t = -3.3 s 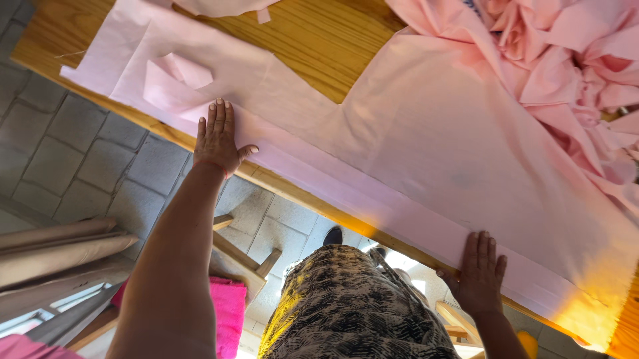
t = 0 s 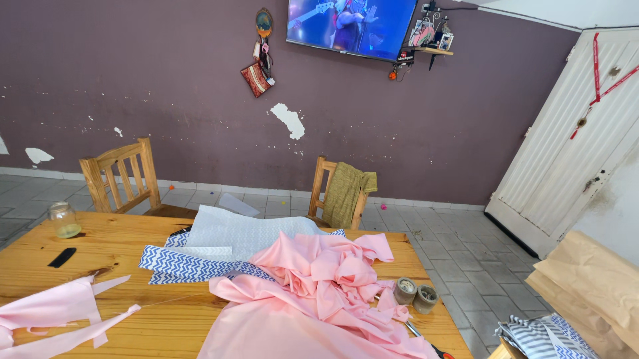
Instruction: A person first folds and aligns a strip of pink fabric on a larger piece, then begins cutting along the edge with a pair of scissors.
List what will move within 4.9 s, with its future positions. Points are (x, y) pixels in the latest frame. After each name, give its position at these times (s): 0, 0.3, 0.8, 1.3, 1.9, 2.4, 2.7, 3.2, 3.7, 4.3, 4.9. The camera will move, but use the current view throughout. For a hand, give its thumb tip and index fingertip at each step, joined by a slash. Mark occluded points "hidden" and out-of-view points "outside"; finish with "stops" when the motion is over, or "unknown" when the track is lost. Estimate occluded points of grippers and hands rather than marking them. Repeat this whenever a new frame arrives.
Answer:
scissors with black and red handles: (427, 344) (427, 344) (427, 344) (427, 344) (427, 344) (439, 342) (435, 341) (458, 356) outside outside outside

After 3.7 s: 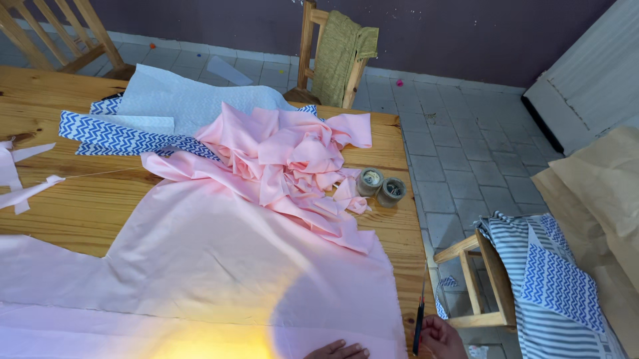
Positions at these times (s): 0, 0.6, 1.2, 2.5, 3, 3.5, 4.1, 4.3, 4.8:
scissors with black and red handles: (420, 311) outside outside outside outside outside outside outside outside
left hand: outside/(372, 356) outside/(376, 356) outside stops
right hand: (415, 331)/(416, 324) outside outside outside outside outside outside outside outside

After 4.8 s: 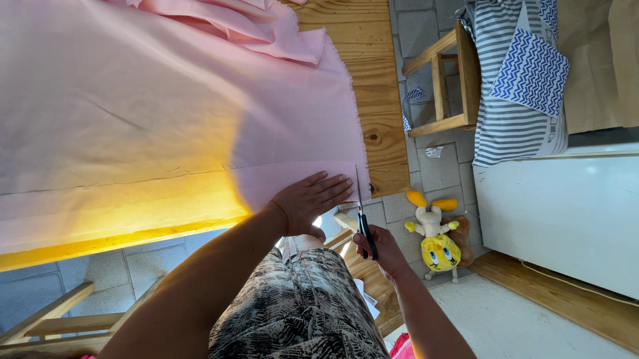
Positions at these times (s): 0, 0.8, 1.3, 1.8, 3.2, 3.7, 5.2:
scissors with black and red handles: (362, 214) (361, 208) (362, 206) (362, 202) (404, 165) (395, 155) (380, 152)
left hand: (320, 250)/(350, 192) (319, 251)/(351, 192) (319, 251)/(350, 192) (318, 252)/(350, 192) (337, 240)/(354, 184) (370, 217)/(358, 169) (373, 222)/(358, 172)
right hand: (349, 235)/(356, 240) (349, 229)/(357, 237) (350, 224)/(358, 234) (350, 220)/(358, 230) (421, 188)/(428, 173) (417, 171)/(420, 163) (398, 171)/(409, 160)

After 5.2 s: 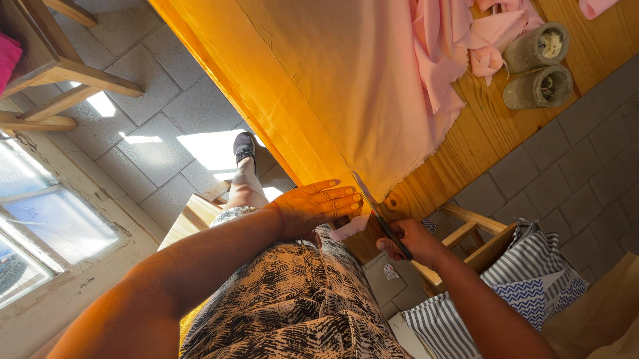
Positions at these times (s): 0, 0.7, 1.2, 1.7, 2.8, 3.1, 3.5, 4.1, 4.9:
scissors with black and red handles: (380, 217) (376, 208) (371, 199) (370, 195) (363, 183) (362, 179) (361, 178) (355, 172) (352, 165)
left hand: (313, 249)/(354, 206) (310, 247)/(355, 206) (312, 248)/(355, 207) (312, 247)/(355, 207) (282, 214)/(318, 152) (281, 212)/(318, 153) stops
right hand: (374, 244)/(388, 248) (369, 234)/(384, 240) (365, 226)/(383, 233) (363, 220)/(380, 228) (359, 208)/(374, 214) (358, 205)/(374, 212) (355, 204)/(372, 211) (346, 197)/(365, 204) (344, 190)/(364, 198)

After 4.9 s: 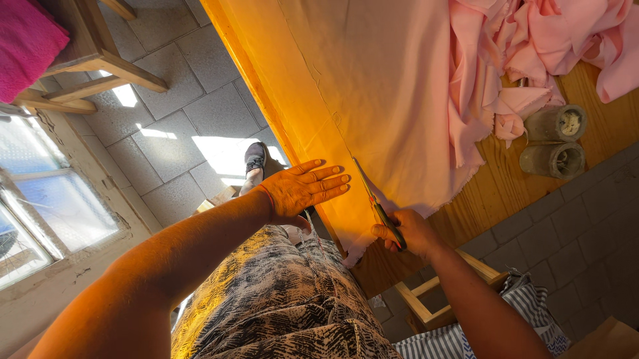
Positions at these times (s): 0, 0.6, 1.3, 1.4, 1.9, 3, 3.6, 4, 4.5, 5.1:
scissors with black and red handles: (376, 205) (375, 198) (373, 190) (372, 188) (367, 181) (360, 165) (355, 155) (351, 147) (346, 138) (347, 138)
left hand: (306, 237)/(346, 190) (306, 237)/(345, 189) (307, 238)/(345, 188) (307, 237)/(345, 188) (306, 235)/(344, 188) (304, 232)/(342, 187) (305, 233)/(342, 187) (305, 232)/(341, 186) (304, 232)/(340, 184) (273, 164)/(306, 93)
right hand: (367, 229)/(383, 238) (366, 222)/(384, 232) (363, 214)/(380, 224) (360, 213)/(377, 223) (359, 207)/(374, 216) (349, 189)/(366, 200) (345, 178)/(361, 189) (343, 170)/(357, 182) (336, 159)/(354, 173) (337, 159)/(354, 172)

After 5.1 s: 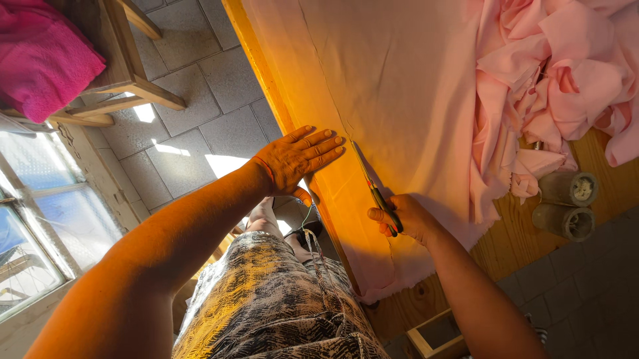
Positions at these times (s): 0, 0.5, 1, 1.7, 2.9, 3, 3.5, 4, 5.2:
scissors with black and red handles: (374, 190) (370, 182) (369, 181) (364, 171) (359, 155) (359, 154) (359, 154) (356, 146) (349, 128)
right hand: (365, 211)/(378, 221) (360, 206)/(374, 216) (361, 205)/(375, 216) (354, 194)/(368, 205) (348, 176)/(363, 187) (347, 175)/(362, 186) (349, 175)/(363, 185) (345, 167)/(360, 178) (335, 150)/(351, 161)

